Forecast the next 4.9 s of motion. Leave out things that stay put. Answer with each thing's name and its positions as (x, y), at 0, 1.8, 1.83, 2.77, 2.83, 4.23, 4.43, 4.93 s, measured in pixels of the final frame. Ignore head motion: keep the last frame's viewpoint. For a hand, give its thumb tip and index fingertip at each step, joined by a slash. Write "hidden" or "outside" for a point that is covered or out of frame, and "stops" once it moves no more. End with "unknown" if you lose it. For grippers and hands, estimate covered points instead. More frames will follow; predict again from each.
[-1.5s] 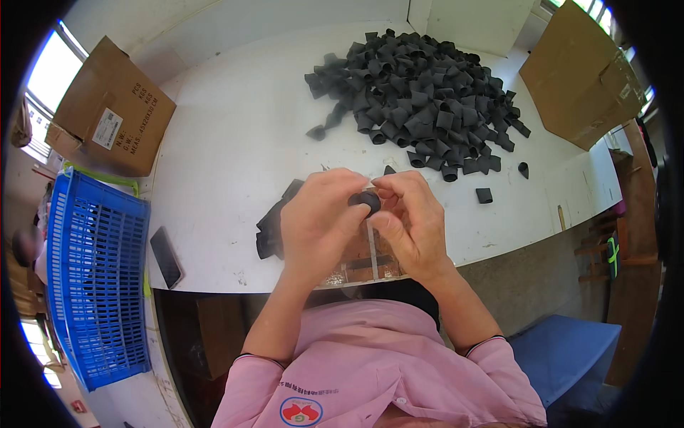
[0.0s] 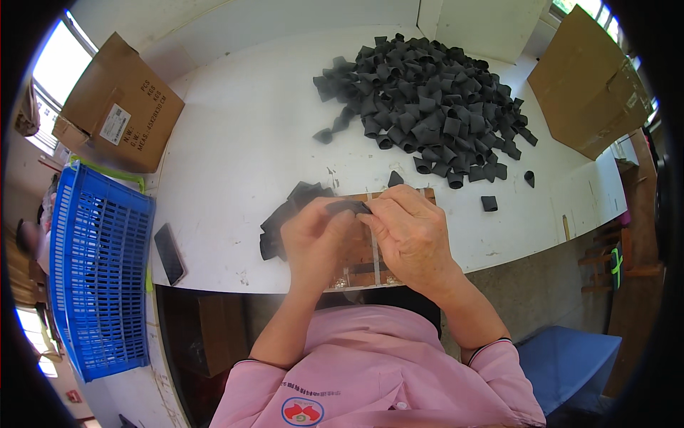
black fabric sleeve: (347, 208) (362, 207) (354, 206) hidden hidden hidden hidden hidden
black fabric sleeve: hidden hidden hidden (326, 199) (336, 210) (354, 211) (349, 207) (359, 217)
left hand: (348, 213)/(347, 207) (344, 204)/(347, 196) (334, 202)/(339, 194) (320, 205)/(321, 206) (325, 213)/(327, 213) (331, 200)/(338, 192) (326, 194)/(334, 187) (347, 209)/(351, 197)
right hand: (368, 217)/(376, 215) (363, 224)/(374, 217) (364, 221)/(375, 215) (366, 252)/(370, 248) (362, 251)/(367, 247) (362, 192)/(363, 213) (360, 189)/(360, 211) (356, 231)/(371, 202)

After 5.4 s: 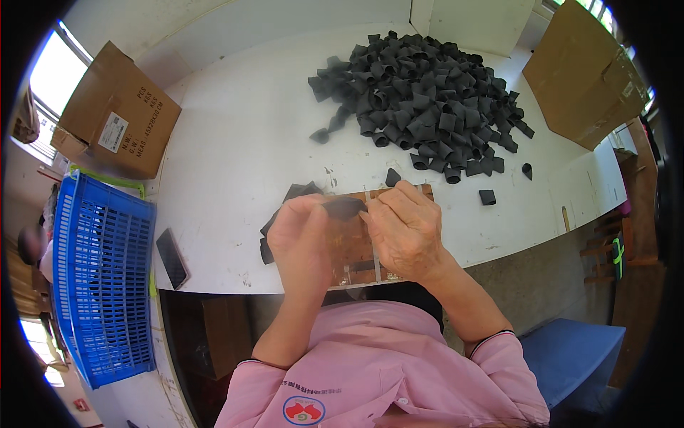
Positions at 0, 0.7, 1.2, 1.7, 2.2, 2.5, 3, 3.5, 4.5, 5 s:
black fabric sleeve: (343, 208) (354, 205) (348, 199) (375, 228) (370, 247) (375, 214) (383, 163) stops
black fabric sleeve: hidden hidden hidden hidden hidden hidden (309, 207) (367, 251) (361, 253) (356, 218)
left hand: (319, 208)/(323, 202) (345, 212)/(345, 203) (334, 205)/(333, 186) (364, 245)/(362, 240) (365, 261)/(364, 262) (313, 209)/(305, 203) (300, 218)/(300, 220) (353, 262)/(355, 260) (347, 251)/(346, 241) (334, 212)/(340, 199)
right hand: (374, 220)/(376, 213) (360, 215)/(363, 210) (373, 205)/(382, 209) (384, 244)/(379, 251) (387, 244)/(389, 243) (448, 147)/(450, 140) (374, 255)/(374, 248) (379, 239)/(369, 247) (375, 248)/(371, 253) (361, 198)/(365, 217)

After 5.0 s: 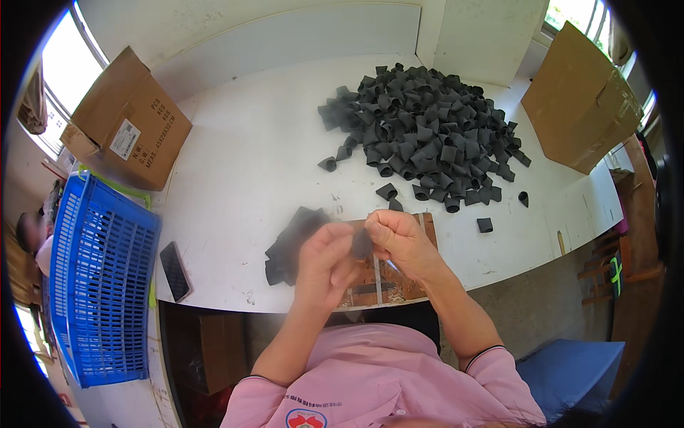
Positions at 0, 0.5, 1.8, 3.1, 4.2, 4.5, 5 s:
black fabric sleeve: (361, 243) (355, 233) hidden (466, 220) stops
black fabric sleeve: hidden hidden hidden (365, 270) (378, 234) (362, 229) (373, 234)
left hand: (342, 236)/(348, 225) (342, 227)/(343, 218) (321, 230)/(321, 227) (353, 270)/(350, 263) (367, 239)/(366, 217) (349, 235)/(347, 226) (361, 230)/(364, 217)
right hand: (367, 224)/(370, 241) (360, 251)/(373, 231) (383, 274)/(378, 280) (373, 267)/(375, 262) (371, 250)/(388, 221) (364, 246)/(375, 231) (368, 244)/(375, 230)

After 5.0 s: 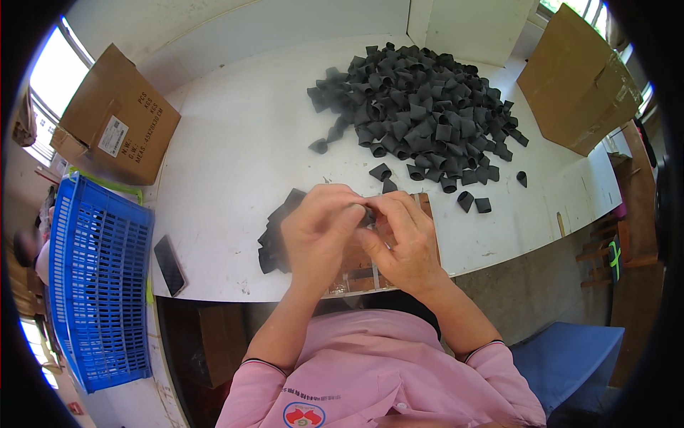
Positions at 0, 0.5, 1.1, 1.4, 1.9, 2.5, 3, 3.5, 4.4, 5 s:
black fabric sleeve: (367, 216) (353, 220) (411, 93) hidden hidden hidden hidden hidden hidden hidden
black fabric sleeve: hidden hidden hidden (303, 198) (350, 264) (366, 254) (362, 258) (355, 219) (344, 212) (356, 216)
left hand: (354, 212)/(357, 198) (332, 220)/(335, 210) (299, 182)/(293, 182) (303, 197)/(295, 196) (335, 268)/(338, 259) (358, 267)/(355, 266) (355, 261)/(349, 251) (327, 227)/(331, 204) (316, 215)/(320, 207) (344, 214)/(350, 204)
right hand: (362, 226)/(369, 212) (367, 229)/(376, 226) (410, 137)/(397, 143) (380, 237)/(376, 240) (362, 255)/(356, 258) (374, 256)/(381, 248) (368, 252)/(368, 249) (366, 195)/(368, 218) (359, 224)/(367, 211) (362, 227)/(370, 219)

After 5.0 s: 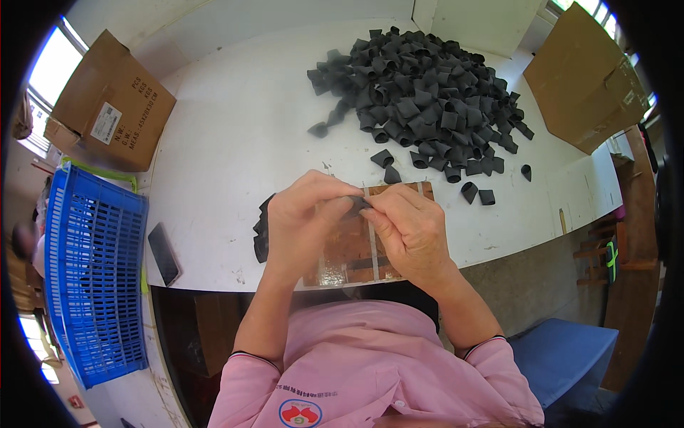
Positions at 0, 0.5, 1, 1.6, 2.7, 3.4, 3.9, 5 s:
black fabric sleeve: (358, 204) (384, 181) (403, 164) stops
black fabric sleeve: hidden hidden (317, 223) (368, 264) (359, 240) (359, 211) (362, 205) (362, 190)
left hand: (346, 203)/(353, 192) (310, 203)/(300, 195) (303, 228)/(304, 223) (352, 249)/(358, 248) (347, 246)/(347, 231) (338, 206)/(345, 189) (353, 201)/(355, 191) (329, 186)/(330, 184)
right hand: (365, 217)/(373, 209) (402, 195)/(390, 203) (342, 255)/(339, 245) (383, 254)/(367, 228) (374, 238)/(368, 235) (364, 191)/(366, 210) (357, 226)/(374, 201) (389, 196)/(389, 181)

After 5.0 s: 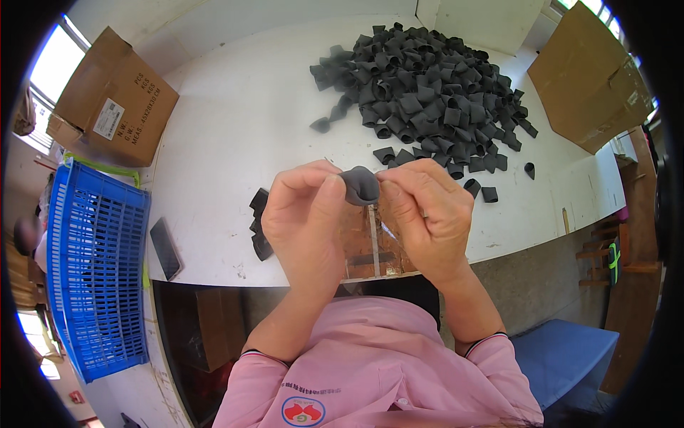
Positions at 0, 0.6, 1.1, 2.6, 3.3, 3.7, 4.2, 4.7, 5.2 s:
black fabric sleeve: (360, 185) (349, 197) (352, 198) (366, 199) (350, 206) (397, 161) hidden hidden hidden
left hand: (327, 181)/(328, 179) (323, 200)/(321, 207) (340, 198)/(338, 187) (360, 196)/(365, 189) (319, 202)/(329, 197) (314, 185)/(310, 162) (291, 183)/(283, 180) (352, 239)/(353, 235) (364, 253)/(366, 249)
right hand: (388, 192)/(389, 176) (359, 208)/(367, 195) (373, 208)/(377, 203) (362, 210)/(370, 203) (367, 211)/(372, 205) (405, 172)/(410, 180) (387, 227)/(384, 221) (366, 238)/(361, 240) (380, 237)/(373, 240)

